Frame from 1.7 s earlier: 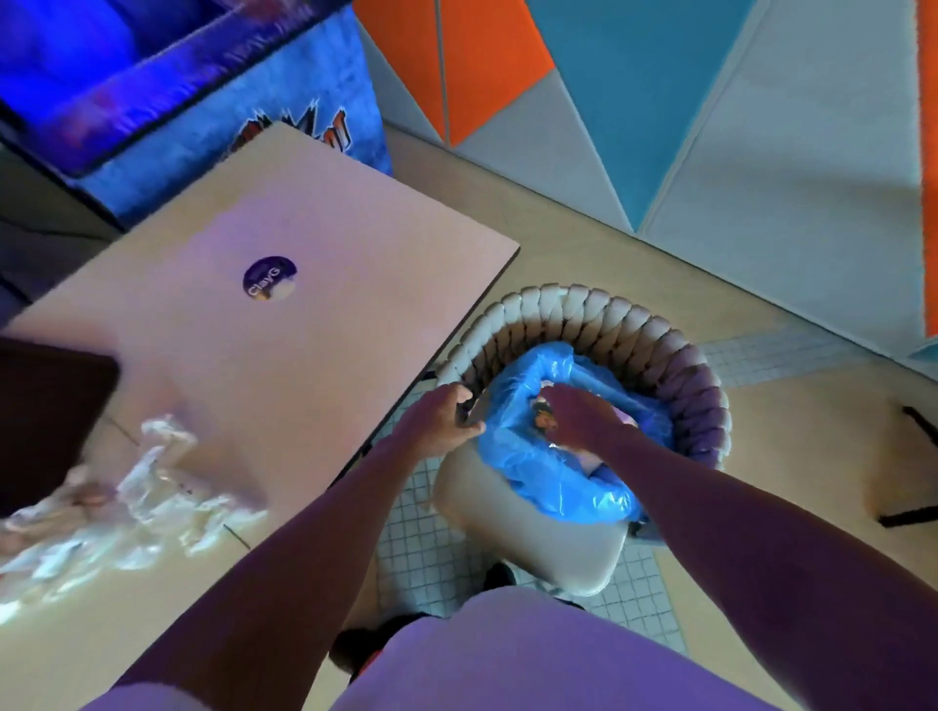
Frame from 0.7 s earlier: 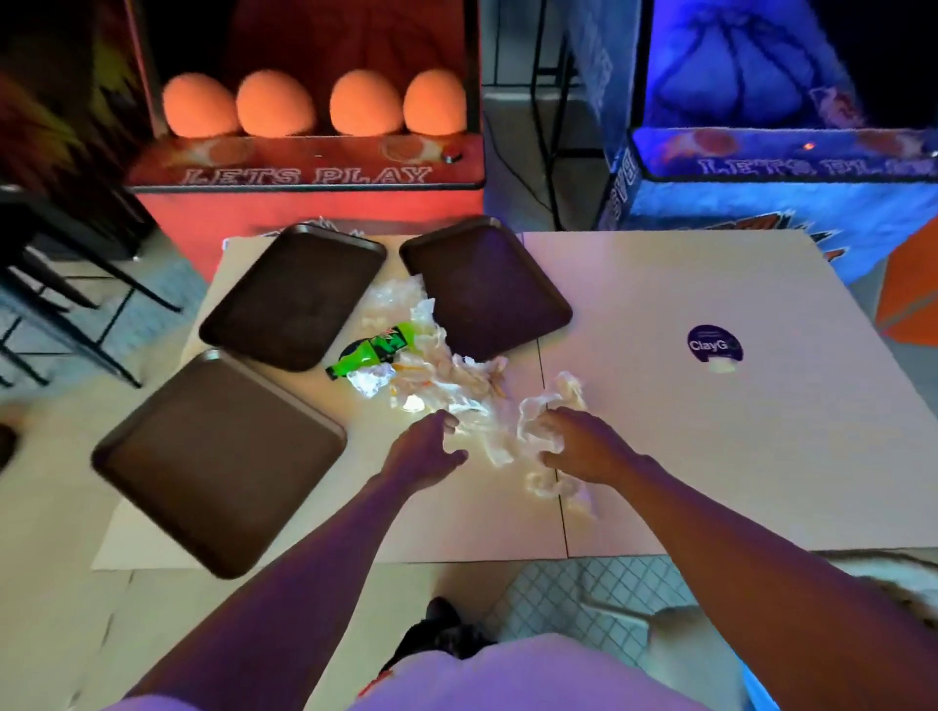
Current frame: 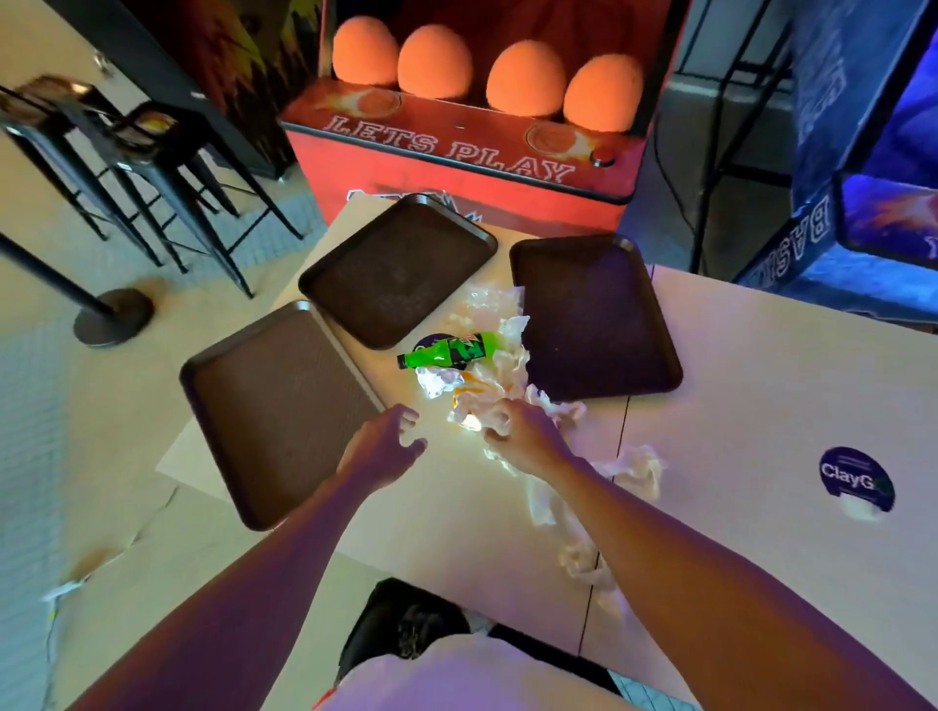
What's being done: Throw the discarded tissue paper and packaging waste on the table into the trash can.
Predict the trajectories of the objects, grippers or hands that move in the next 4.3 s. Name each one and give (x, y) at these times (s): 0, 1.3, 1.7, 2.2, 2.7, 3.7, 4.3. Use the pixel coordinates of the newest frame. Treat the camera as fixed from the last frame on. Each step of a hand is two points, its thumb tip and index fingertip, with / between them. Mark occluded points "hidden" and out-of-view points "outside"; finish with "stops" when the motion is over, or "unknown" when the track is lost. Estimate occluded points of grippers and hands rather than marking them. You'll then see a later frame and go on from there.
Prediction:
green plastic soda bottle: (448, 352) (445, 353) (450, 355) (451, 363) (444, 349) (713, 555) outside
orange-and-white striped wrapper: (466, 393) (463, 410) (482, 400) (507, 425) (535, 437) (770, 698) outside
left hand: (426, 441)/(417, 420) (387, 367)/(403, 339) (398, 376)/(408, 348) (410, 388)/(408, 371) (424, 347)/(416, 343) (754, 555)/(741, 533) outside
right hand: (490, 432)/(493, 418) (440, 429)/(468, 418) (453, 426)/(480, 418) (481, 456)/(510, 444) (519, 478)/(542, 461) (712, 710)/outside outside

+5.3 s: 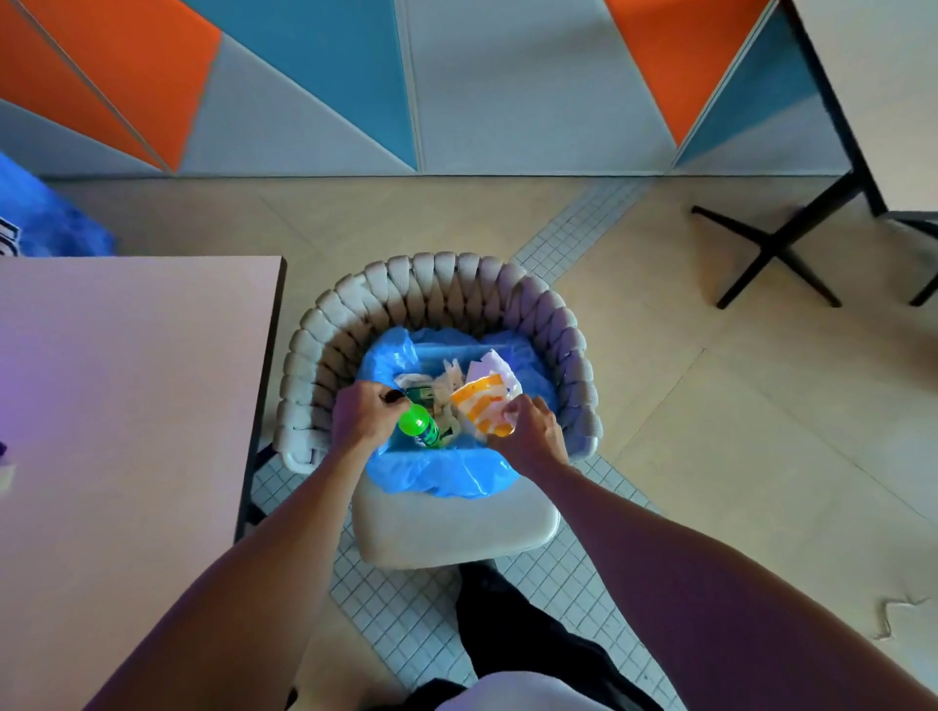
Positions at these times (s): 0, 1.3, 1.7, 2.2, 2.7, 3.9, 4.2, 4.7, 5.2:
green plastic soda bottle: (416, 422) (438, 431) stops
orange-and-white striped wrapper: (485, 402) (451, 385) stops
left hand: (407, 403)/(393, 413) (373, 442)/(367, 425) (215, 595)/(191, 567) outside outside outside outside outside outside
right hand: (484, 437)/(507, 412) (423, 437)/(436, 402) (283, 523)/(284, 480) outside outside outside outside outside outside

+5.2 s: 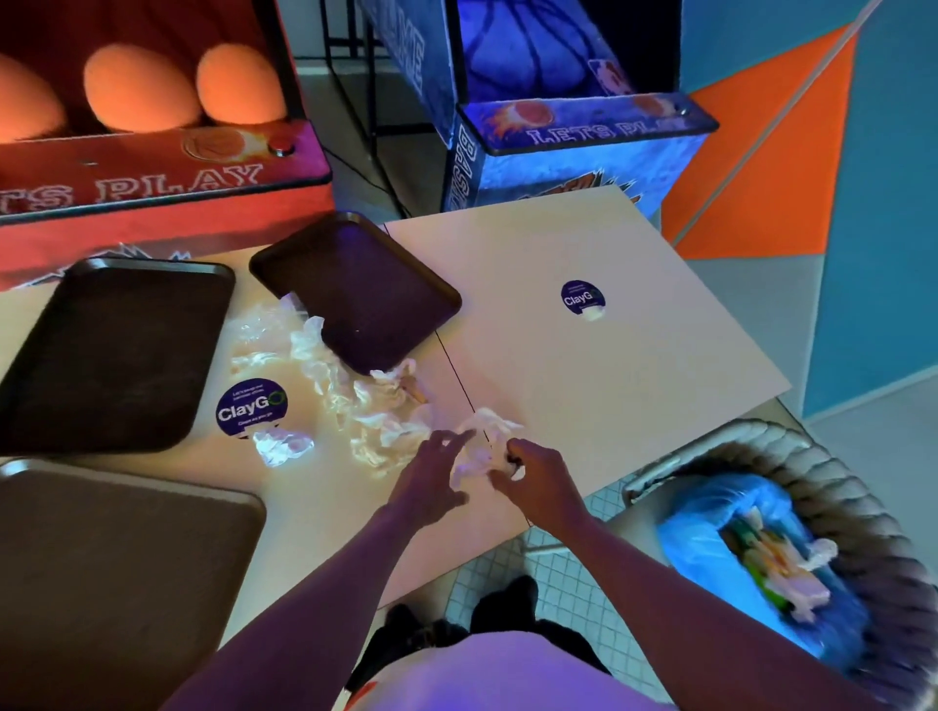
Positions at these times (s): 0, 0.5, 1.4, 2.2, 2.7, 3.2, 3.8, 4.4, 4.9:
long twisted white tissue strip: (484, 443) (544, 464) (595, 485) (777, 560) (786, 566) (764, 556) (772, 521) (764, 514) (764, 514)
left hand: (467, 503)/(471, 431) (493, 466)/(528, 425) (515, 435)/(513, 432) (838, 518)/(854, 518) (864, 548)/(872, 546) (849, 553)/(837, 538) (784, 517)/(771, 508) (542, 464)/(529, 444) (373, 476)/(357, 456)
right hand: (493, 475)/(511, 471) (566, 489)/(582, 484) (721, 550)/(735, 543) (908, 633)/(912, 636) (895, 613)/(905, 615) (851, 590)/(868, 585) (848, 567)/(851, 559) (654, 476)/(650, 453) (503, 453)/(500, 427)

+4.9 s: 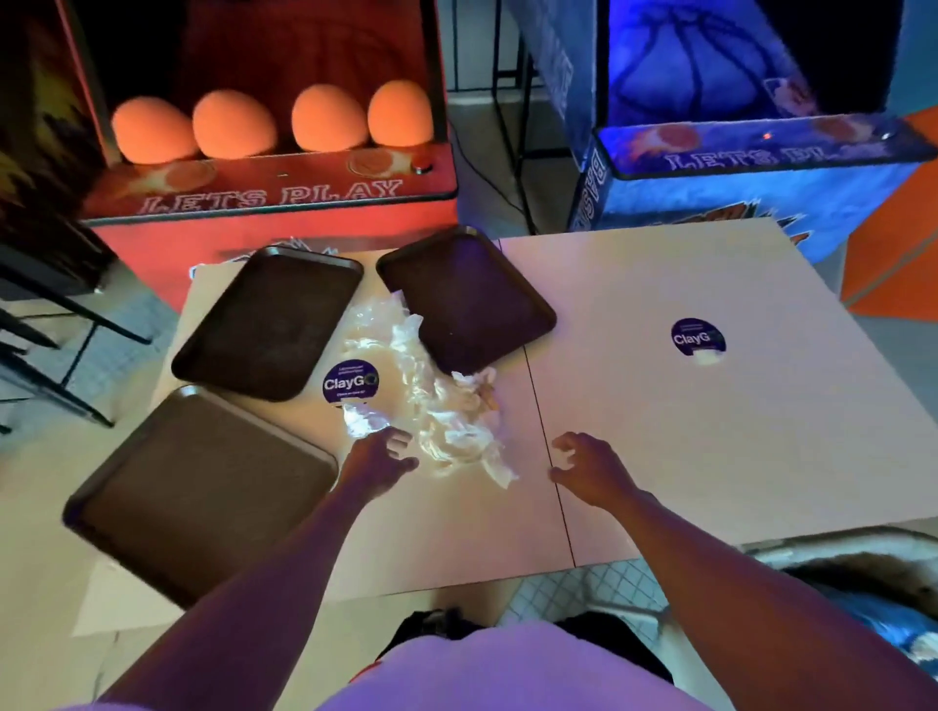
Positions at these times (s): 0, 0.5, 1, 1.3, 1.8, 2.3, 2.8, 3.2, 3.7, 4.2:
small shiny crumpled white wrapper: (363, 421) (363, 421) (363, 414) (369, 414) (336, 461) (321, 475) (397, 433) (465, 428) (636, 461) (933, 634)
crumpled white tissue: (466, 443) (466, 443) (459, 431) (449, 434) (440, 434) (439, 438) (512, 439) (596, 488) (783, 589) outside
left hand: (418, 465)/(410, 443) (362, 445)/(347, 426) (379, 422)/(348, 394) (387, 419)/(368, 402) (352, 463)/(335, 447) (334, 478)/(320, 460) (411, 449)/(402, 424) (482, 451)/(476, 425) (656, 497)/(652, 455) outside
right hand: (547, 475)/(553, 449) (487, 433)/(489, 415) (481, 448)/(485, 429) (459, 453)/(477, 434) (432, 408)/(484, 411) (449, 428)/(464, 420) (521, 426)/(538, 434) (609, 479)/(622, 482) (804, 586)/(815, 586) outside

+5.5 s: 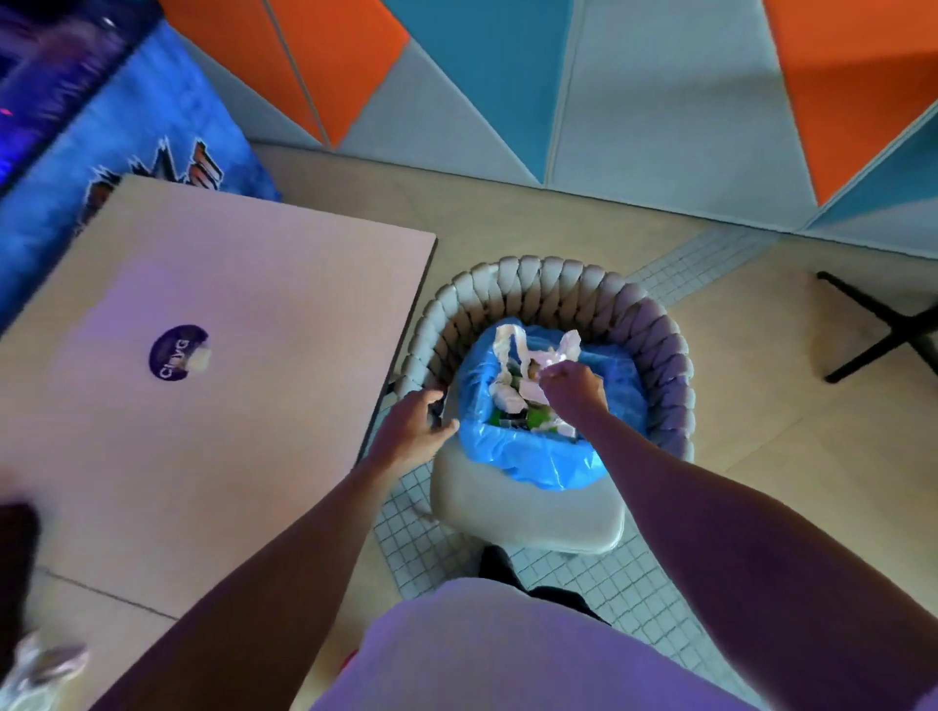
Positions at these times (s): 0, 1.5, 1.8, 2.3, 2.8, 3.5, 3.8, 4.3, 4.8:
crumpled white tissue: (544, 390) hidden hidden hidden hidden hidden hidden hidden (561, 382)
left hand: (459, 421)/(440, 393) outside outside outside outside outside outside outside outside
right hand: (546, 375)/(546, 381) outside outside outside outside outside outside outside outside

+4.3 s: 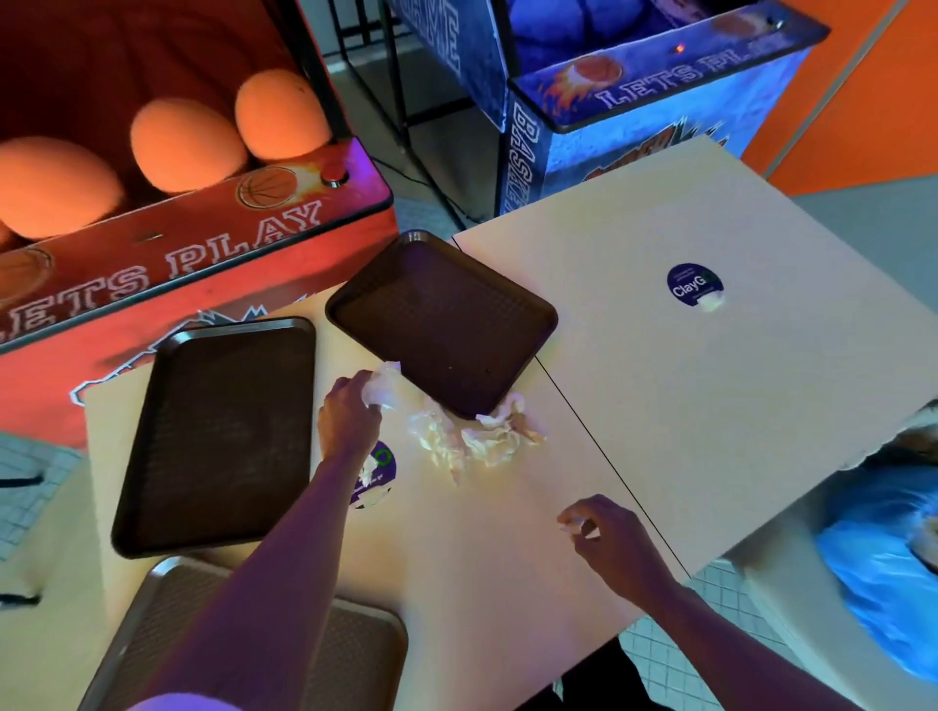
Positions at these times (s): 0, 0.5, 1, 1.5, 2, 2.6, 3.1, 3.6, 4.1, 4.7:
small white tissue scrap: (580, 526) (643, 518) (905, 590) outside outside outside outside hidden hidden hidden
clear plastic wrapper with tissue: (377, 391) (460, 418) (769, 508) outside outside outside outside outside hidden hidden
left hand: (370, 409)/(371, 377) (450, 434)/(448, 415) (750, 527)/(762, 485) outside outside outside outside outside/(920, 466) (705, 549)/(640, 511) (524, 571)/(483, 540)
right hand: (585, 544)/(563, 525) (644, 539)/(630, 516) (891, 591)/(891, 579) outside outside outside outside outside (822, 522)/(803, 480) (605, 505)/(593, 477)

